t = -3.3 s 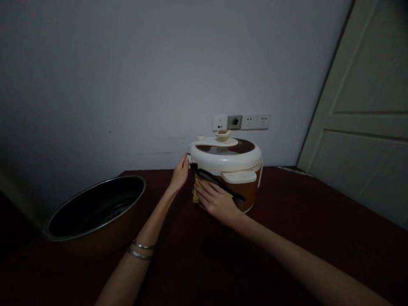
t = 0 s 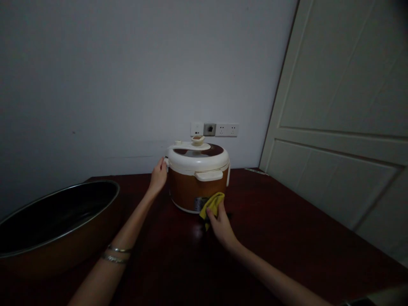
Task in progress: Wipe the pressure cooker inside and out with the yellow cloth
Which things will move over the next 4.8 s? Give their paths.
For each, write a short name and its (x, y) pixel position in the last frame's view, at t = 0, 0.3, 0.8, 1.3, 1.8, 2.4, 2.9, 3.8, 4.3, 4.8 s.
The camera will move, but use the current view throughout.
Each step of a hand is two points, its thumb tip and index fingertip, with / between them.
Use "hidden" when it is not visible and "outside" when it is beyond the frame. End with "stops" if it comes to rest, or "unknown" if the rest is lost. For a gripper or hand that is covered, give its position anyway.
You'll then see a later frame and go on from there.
yellow and black cloth: (212, 205) (194, 209) (175, 194) (176, 178) (175, 174) (178, 184) (196, 205) (218, 193) (223, 186) (227, 196)
right hand: (206, 212)/(210, 194) (203, 220)/(191, 211) (172, 216)/(171, 199) (174, 195)/(168, 186) (173, 190)/(167, 182) (181, 199)/(176, 194) (203, 213)/(194, 213) (222, 205)/(214, 197) (223, 193)/(222, 181) (224, 197)/(223, 195)

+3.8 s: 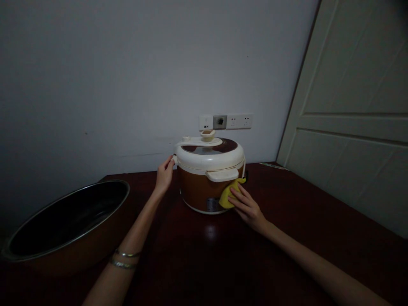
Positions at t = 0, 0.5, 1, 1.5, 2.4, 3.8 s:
yellow and black cloth: (231, 193) (238, 186) (242, 195) (241, 198) (237, 232) (216, 226)
left hand: (173, 160)/(174, 155) (173, 160)/(174, 155) (173, 159)/(174, 155) (173, 160)/(174, 155) (155, 156)/(155, 148) (205, 217)/(208, 220)
right hand: (236, 206)/(228, 198) (238, 194)/(237, 181) (238, 197)/(237, 195) (237, 199)/(237, 198) (244, 214)/(236, 219) (209, 253)/(195, 246)

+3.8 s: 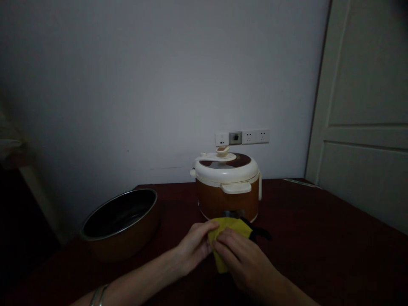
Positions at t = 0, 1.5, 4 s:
yellow and black cloth: (229, 234) (191, 170) (179, 166)
left hand: (220, 225)/(223, 228) (194, 172)/(194, 176) (175, 173)/(182, 172)
right hand: (223, 256)/(210, 248) (256, 163)/(249, 167) (258, 167)/(251, 170)

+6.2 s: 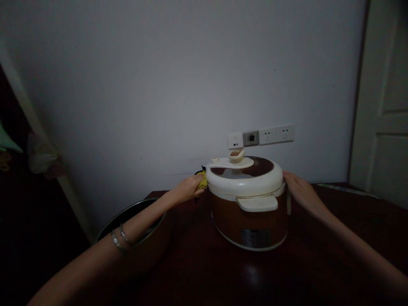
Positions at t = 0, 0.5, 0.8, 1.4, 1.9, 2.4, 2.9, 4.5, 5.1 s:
yellow and black cloth: (201, 180) (201, 181) (202, 182) (202, 181) (208, 260) (277, 293) (341, 250) (282, 248) (213, 216)
left hand: (203, 190)/(207, 184) (202, 189)/(205, 188) (202, 191)/(205, 191) (202, 188)/(203, 189) (206, 268)/(217, 270) (268, 293)/(297, 282) (292, 242)/(299, 221) (195, 181)/(196, 173) (201, 179)/(207, 181)
right hand: (283, 173)/(273, 174) (283, 173)/(274, 175) (284, 173)/(274, 175) (284, 174)/(274, 175) (299, 164)/(285, 165) outside/(279, 274) (344, 239)/(328, 227) (279, 260)/(282, 234) (210, 237)/(210, 232)

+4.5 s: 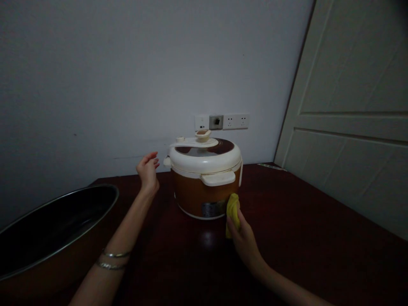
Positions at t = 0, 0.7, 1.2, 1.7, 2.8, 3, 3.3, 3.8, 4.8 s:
yellow and black cloth: (233, 213) (175, 198) (193, 199) (191, 210) (186, 191) (187, 183) (185, 177) (183, 181) (216, 211)
left hand: (156, 162)/(158, 153) (163, 160)/(170, 163) stops
right hand: (229, 223)/(234, 202) (170, 217)/(171, 213) (198, 213)/(188, 209) (189, 224)/(183, 219) (183, 208)/(177, 195) (187, 202)/(179, 188) (182, 196)/(177, 179) (177, 198)/(172, 181) (226, 219)/(211, 218)

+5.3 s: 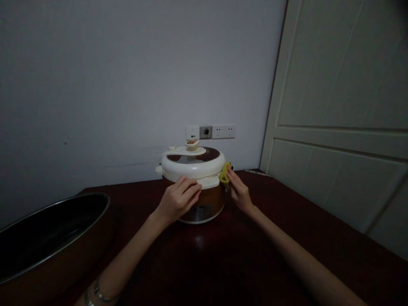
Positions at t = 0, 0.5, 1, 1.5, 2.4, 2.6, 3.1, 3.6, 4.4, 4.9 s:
yellow and black cloth: (226, 175) (229, 173) (204, 216) (207, 222) (214, 233) (215, 236) (218, 237) (219, 208) (198, 145) (202, 146)
left hand: (198, 192)/(203, 188) (198, 192)/(202, 188) (198, 191)/(201, 189) (198, 191)/(200, 189) (194, 192)/(199, 187) (184, 188)/(190, 179) (180, 127)/(187, 126) (192, 138)/(196, 136) (189, 136)/(195, 136) (183, 128)/(194, 129)
right hand: (230, 185)/(225, 173) (230, 176)/(226, 165) (214, 230)/(202, 227) (169, 226)/(165, 230) (225, 251)/(207, 248) (225, 260)/(211, 249) (225, 237)/(217, 232) (232, 201)/(222, 189) (195, 146)/(195, 144) (193, 139)/(191, 140)

